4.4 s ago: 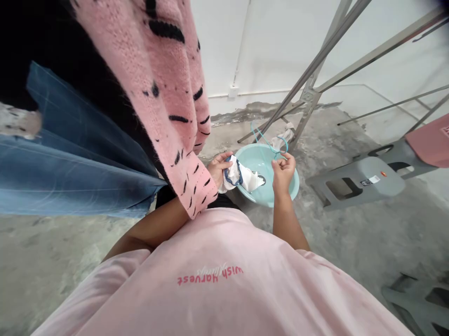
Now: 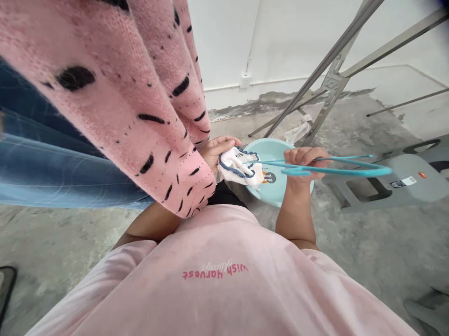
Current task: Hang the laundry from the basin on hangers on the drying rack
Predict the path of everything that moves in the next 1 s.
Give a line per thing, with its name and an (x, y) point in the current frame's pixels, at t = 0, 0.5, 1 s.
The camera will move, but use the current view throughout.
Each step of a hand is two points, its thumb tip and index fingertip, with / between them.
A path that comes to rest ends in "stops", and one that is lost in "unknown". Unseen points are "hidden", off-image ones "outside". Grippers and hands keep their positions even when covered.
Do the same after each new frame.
teal clothes hanger: (316, 165) (278, 149) hidden
left hand: (239, 140)/(237, 144) (236, 144)/(231, 147) (215, 138)/(212, 129)
right hand: (336, 161)/(304, 164) (290, 151)/(284, 160) unknown

